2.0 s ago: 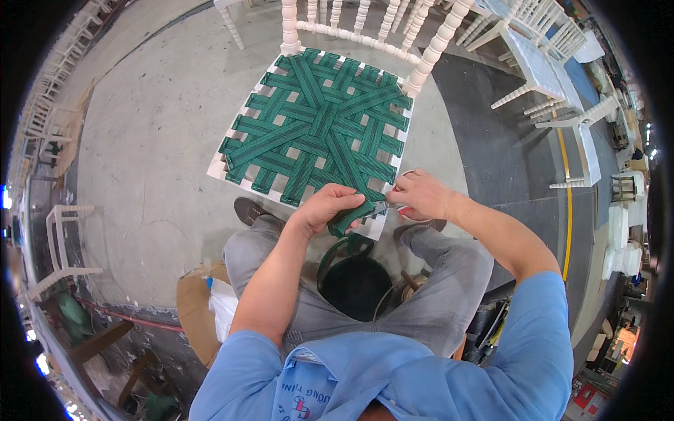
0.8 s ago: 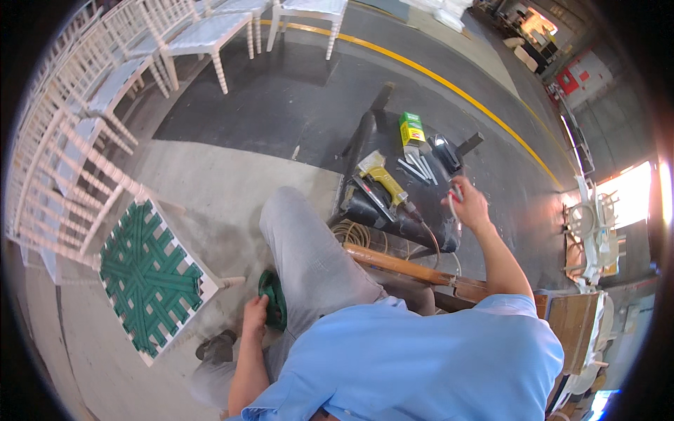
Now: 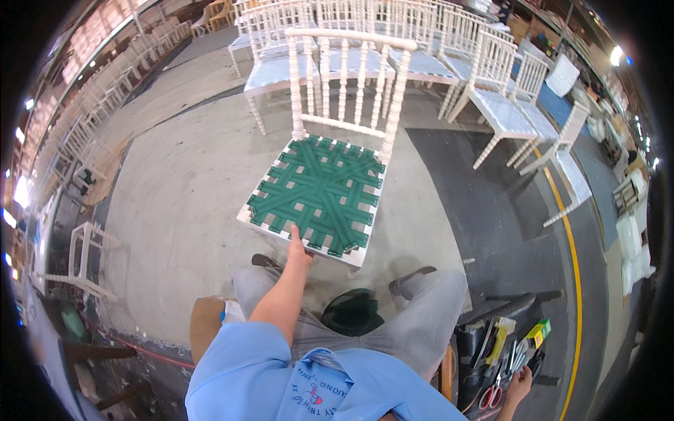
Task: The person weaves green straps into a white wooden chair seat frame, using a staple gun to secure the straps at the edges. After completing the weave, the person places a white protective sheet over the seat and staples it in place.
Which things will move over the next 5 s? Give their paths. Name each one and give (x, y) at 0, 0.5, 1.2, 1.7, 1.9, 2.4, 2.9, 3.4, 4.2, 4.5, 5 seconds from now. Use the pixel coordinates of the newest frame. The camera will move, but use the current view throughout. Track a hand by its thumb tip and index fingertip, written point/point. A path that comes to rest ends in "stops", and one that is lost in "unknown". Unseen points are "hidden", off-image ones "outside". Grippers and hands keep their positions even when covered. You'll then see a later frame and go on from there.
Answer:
white wooden chair with green woven seat: (324, 179) (344, 201) (346, 205) (349, 204) (346, 204) (339, 204) (347, 196) stops
white protective sheet: hidden hidden (226, 334) (237, 333) (232, 332) (206, 326) (240, 301) (270, 301) (338, 210) (366, 216) (359, 164)
left hand: (292, 219)/(305, 224) (344, 256)/(357, 264) (204, 329)/(207, 330) (229, 331)/(229, 336) (226, 332)/(226, 336) (237, 320)/(233, 323) (302, 328)/(295, 325) (261, 270)/(253, 262) (213, 208)/(200, 196) (253, 189)/(252, 164) (240, 142)/(244, 134)
right hand: (518, 371)/(527, 363) (488, 269)/(492, 257) (348, 237)/(350, 214) (356, 236)/(356, 213) unknown

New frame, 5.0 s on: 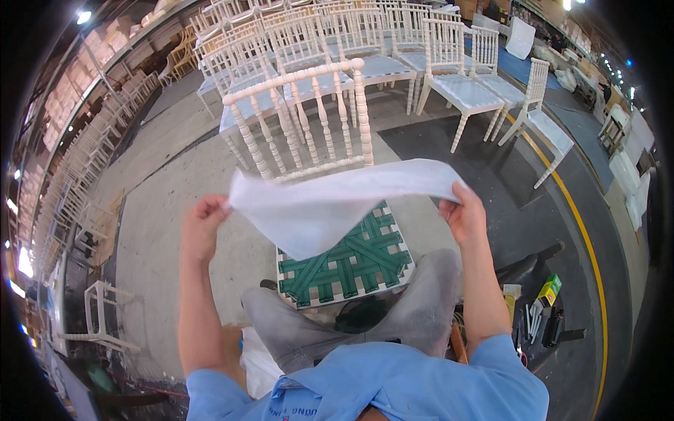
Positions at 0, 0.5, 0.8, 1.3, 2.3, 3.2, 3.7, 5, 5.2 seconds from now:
white wooden chair with green woven seat: (335, 226) (335, 226) (335, 226) (329, 213) (324, 217) stops
white protective sheet: (332, 202) (340, 223) (343, 241) (333, 230) (327, 227) (331, 229) (332, 228) (327, 225) (325, 227)
yellow pneumatic staple gun: (510, 302) (510, 302) (510, 302) (510, 302) (510, 302) (508, 310) (512, 293) (415, 234) (412, 220)
left hand: (227, 209)/(228, 202) (281, 270)/(283, 267) (280, 265)/(274, 259) (274, 244)/(281, 253) (263, 238)/(253, 230) (396, 273)/(400, 251) (393, 266)/(396, 251) (392, 256)/(395, 244) (384, 225)/(384, 212)
right hand: (456, 182)/(450, 182) (408, 250)/(409, 252) (410, 260)/(417, 249) (390, 247)/(391, 238) (392, 254)/(401, 253) (512, 303)/(520, 302) (506, 298)/(513, 285) (425, 247)/(410, 230) (422, 233)/(406, 215)

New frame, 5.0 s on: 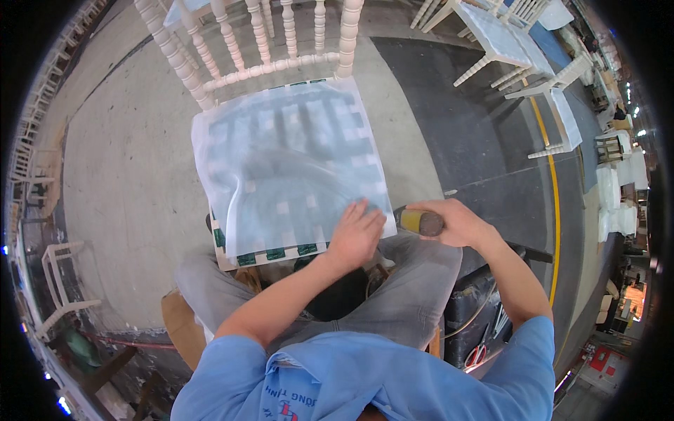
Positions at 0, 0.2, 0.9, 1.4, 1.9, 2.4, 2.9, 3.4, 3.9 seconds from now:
yellow pneumatic staple gun: (419, 221) (422, 204) (401, 180) (385, 150) (385, 117) (378, 107) (366, 88) (361, 72) (476, 190)
left hand: (378, 229)/(384, 213) (372, 183)/(375, 164) (367, 174)/(370, 151) (358, 162)/(361, 139) (355, 134)/(357, 113) (353, 128)/(354, 107) (347, 113)/(349, 95) (347, 109)/(347, 91) (202, 188)/(188, 191)
right hand: (426, 237)/(411, 207) (429, 220)/(413, 189) (413, 194)/(394, 171) (400, 169)/(378, 146) (400, 141)/(379, 118) (395, 133)/(373, 111) (381, 113)/(364, 93) (371, 96)/(365, 81) (473, 203)/(478, 167)

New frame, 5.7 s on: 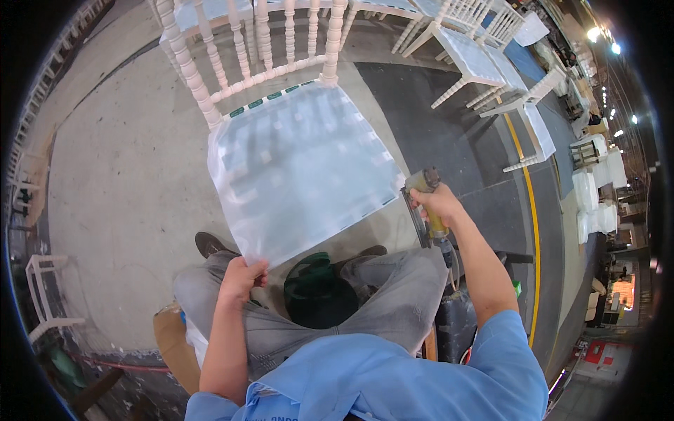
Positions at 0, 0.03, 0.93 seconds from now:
yellow pneumatic staple gun: (427, 202) (426, 202) (400, 216)
right hand: (410, 192)/(413, 195) (410, 192)/(412, 195) (386, 208)/(388, 211)

